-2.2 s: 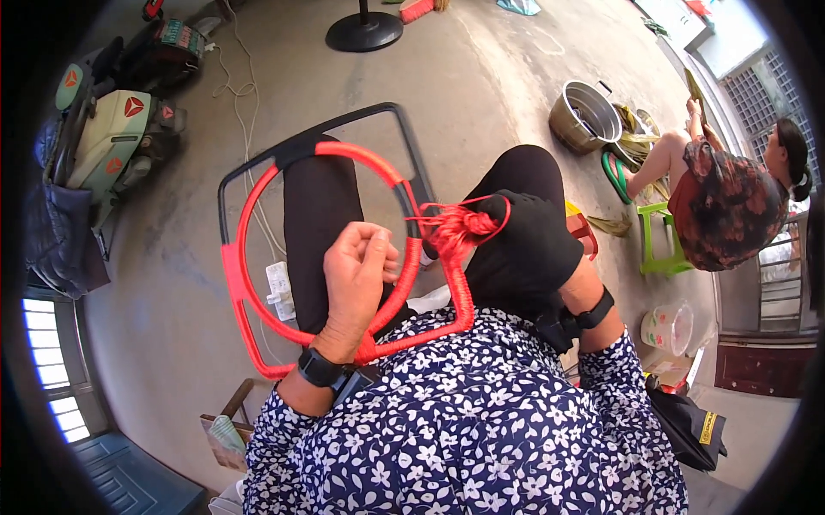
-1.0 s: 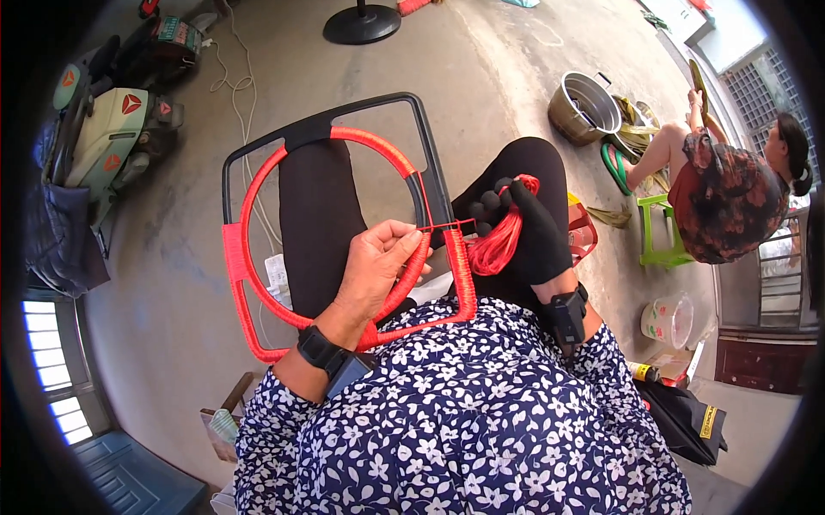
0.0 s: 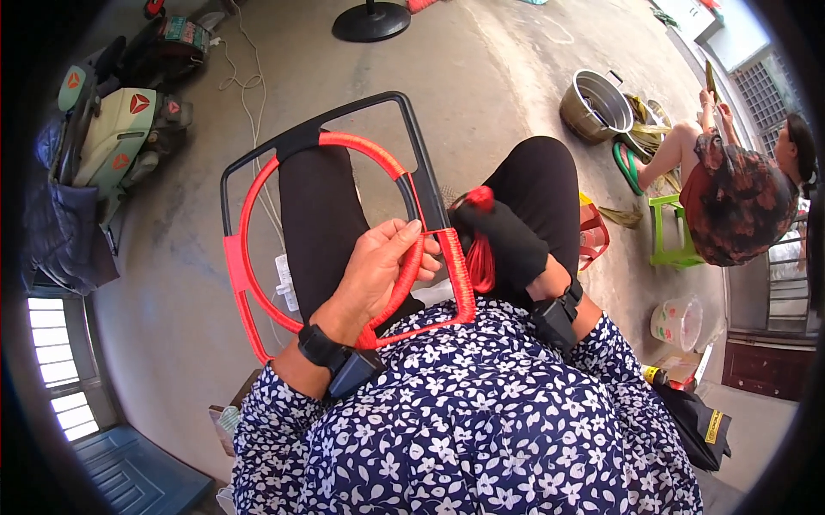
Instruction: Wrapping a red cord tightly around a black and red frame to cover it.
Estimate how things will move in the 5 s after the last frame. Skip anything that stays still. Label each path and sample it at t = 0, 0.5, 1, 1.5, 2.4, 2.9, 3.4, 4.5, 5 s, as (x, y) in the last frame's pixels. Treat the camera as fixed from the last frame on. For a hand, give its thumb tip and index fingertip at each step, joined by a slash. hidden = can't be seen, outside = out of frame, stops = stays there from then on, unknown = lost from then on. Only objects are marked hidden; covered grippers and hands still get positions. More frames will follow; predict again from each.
bundle of red cord: (481, 242) (500, 235) (605, 232) (603, 210) (388, 198) (607, 211) (514, 244) (675, 235) (605, 218)
left hand: (412, 222)/(420, 237) (404, 239)/(412, 247) (416, 234)/(424, 237) (404, 223)/(423, 234) (396, 218)/(410, 220) (407, 224)/(406, 209) (404, 224)/(404, 206) (412, 223)/(417, 232) (410, 230)/(418, 225)
right hand: (457, 212)/(456, 226) (486, 196)/(486, 210) (627, 190)/(611, 193) (621, 180)/(621, 171) (451, 234)/(437, 221) (594, 191)/(592, 170) (489, 221)/(489, 238) (692, 221)/(679, 218) (428, 237)/(416, 210)

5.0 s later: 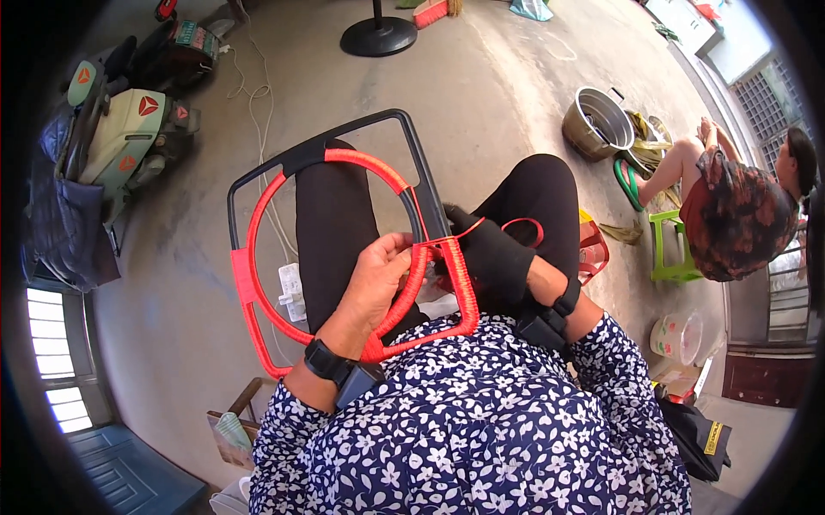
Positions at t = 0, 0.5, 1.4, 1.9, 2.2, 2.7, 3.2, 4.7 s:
bundle of red cord: (607, 236) (440, 209) (482, 258) (502, 241) (531, 237) (412, 191) (399, 208) (577, 257)
left hand: (419, 247)/(426, 241) (394, 229)/(386, 217) (419, 244)/(418, 230) (417, 243)/(420, 245) (418, 239)/(424, 248) (396, 234)/(405, 223) (404, 227)/(418, 228) (380, 236)/(391, 237)
right hand: (436, 254)/(424, 227) (444, 221)/(444, 189) (459, 250)/(455, 255) (510, 197)/(504, 210) (514, 202)/(511, 197) (464, 212)/(460, 201) (449, 240)/(443, 217) (585, 221)/(579, 227)

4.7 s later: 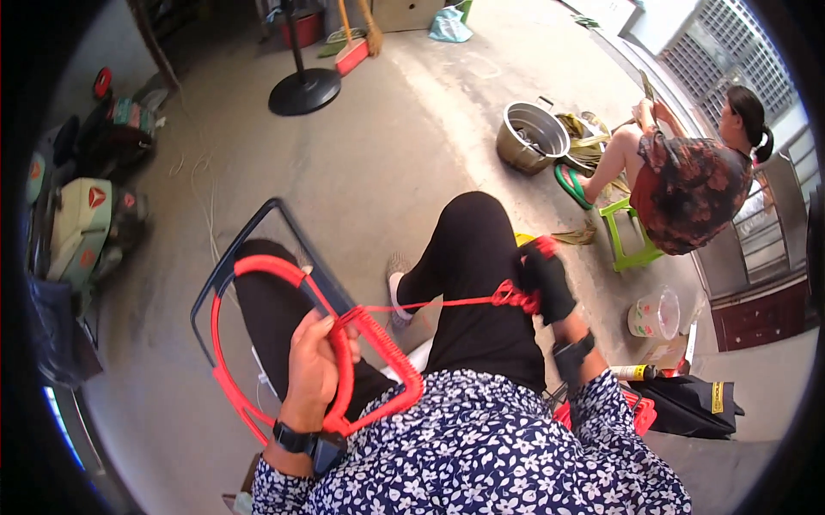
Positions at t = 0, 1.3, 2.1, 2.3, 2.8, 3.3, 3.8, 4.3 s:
black and red frame with inner ring: (291, 337) (271, 323) (286, 325) (290, 328) (298, 328) (295, 345) (298, 348) (304, 340)
bundle of red cord: (526, 283) (519, 311) (512, 304) (513, 300) (520, 292) (507, 285) (593, 276) (399, 361)
left hand: (327, 317)/(338, 315) (334, 315)/(333, 319) (374, 328)/(378, 341) (377, 333)/(378, 341) (381, 331)/(384, 346) (380, 334)/(388, 343) (340, 336)/(349, 343) (356, 322)/(367, 322)
right hand: (527, 247)/(522, 254) (500, 307)/(505, 300) (496, 300)/(500, 294) (494, 297)/(497, 293) (502, 290)/(508, 284) (496, 283)/(501, 280) (589, 272)/(577, 265) (417, 370)/(396, 339)

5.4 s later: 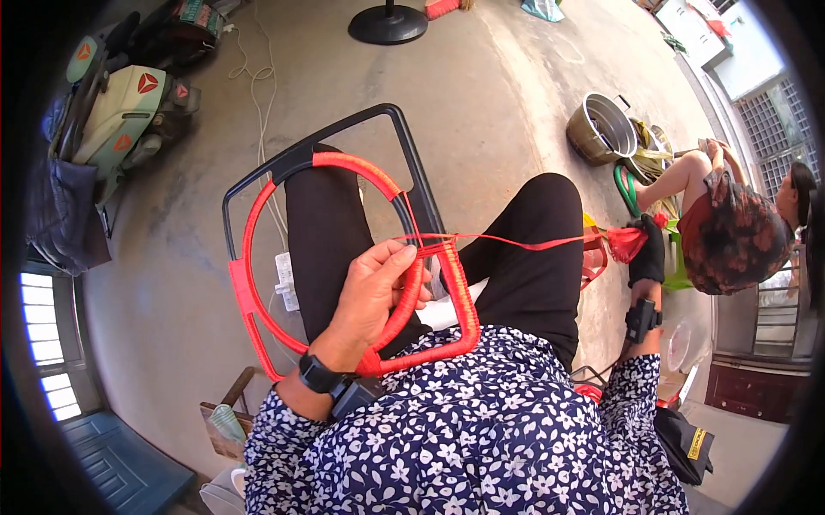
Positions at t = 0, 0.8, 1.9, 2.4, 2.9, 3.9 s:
bundle of red cord: (624, 242) (664, 239) (484, 246) (488, 264) (532, 245) (476, 219)
left hand: (410, 248)/(417, 258) (401, 249)/(409, 255) (407, 246)/(416, 253) (420, 261)/(423, 268) (422, 260)/(424, 262) (410, 246)/(419, 253)
right hand: (643, 216)/(639, 215) (656, 240)/(662, 235) (459, 229)/(458, 237) (460, 256)/(464, 264) (518, 208)/(507, 217) (488, 235)/(476, 211)

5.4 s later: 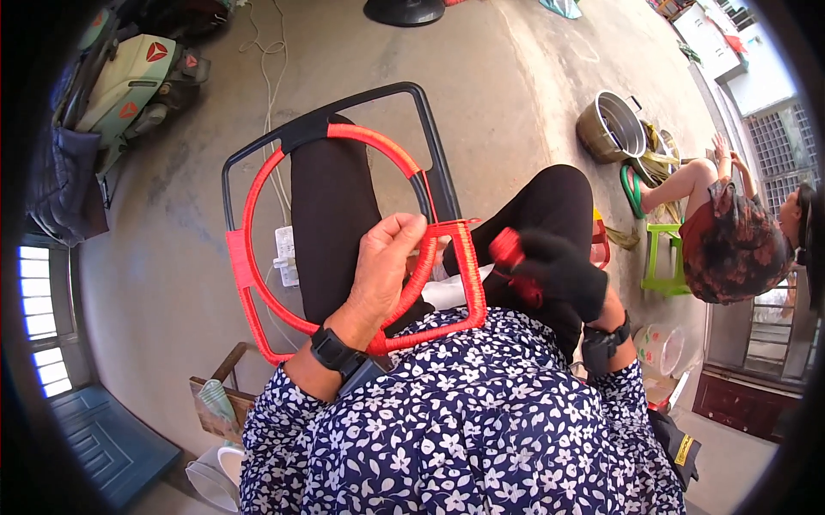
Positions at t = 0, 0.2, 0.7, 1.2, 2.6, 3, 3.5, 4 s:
bundle of red cord: (514, 264) (443, 258) (436, 210) (620, 232) (478, 227) (468, 227) (509, 238) (512, 238)
left hand: (420, 220)/(428, 225) (424, 227)/(433, 225) (398, 221)/(392, 206) (422, 223)/(426, 235) (412, 224)/(413, 229) (412, 225)/(413, 234) (429, 229)/(431, 238) (423, 226)/(424, 230)
right hand: (516, 270)/(506, 240) (449, 269)/(441, 229) (438, 228)/(430, 183) (645, 207)/(639, 207) (456, 218)/(453, 232) (447, 220)/(441, 229) (513, 200)/(496, 208) (507, 197)/(496, 205)

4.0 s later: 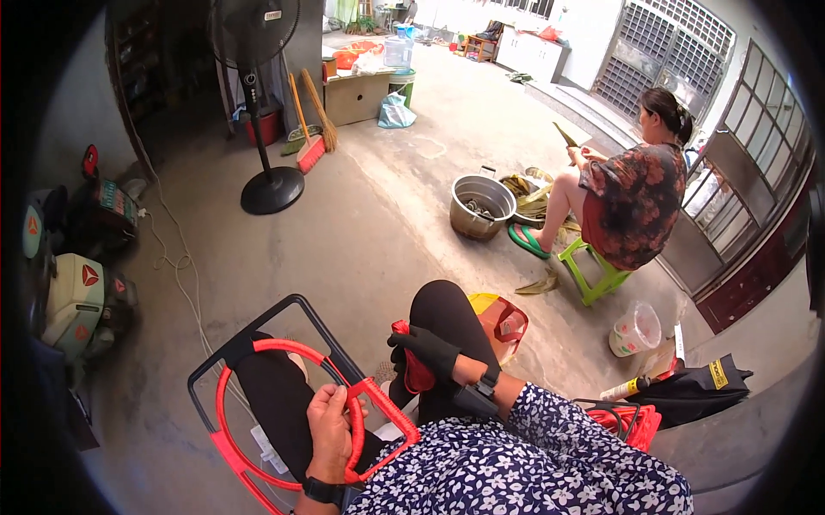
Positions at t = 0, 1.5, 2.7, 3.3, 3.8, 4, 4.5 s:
bundle of red cord: (412, 360) (412, 326) (520, 313) (493, 325) (323, 389) (340, 383) (525, 265)
left hand: (339, 388)/(341, 390) (343, 390)/(349, 392) (353, 386)/(358, 391) (340, 386)/(347, 386) (314, 391)/(312, 382) (320, 393)/(316, 386) (343, 386)/(351, 393)
right hand: (389, 335)/(389, 344) (440, 314)/(424, 307) (536, 280)/(526, 280) (493, 317)/(481, 307) (367, 363)/(353, 325) (344, 378)/(328, 356) (533, 251)/(521, 249)

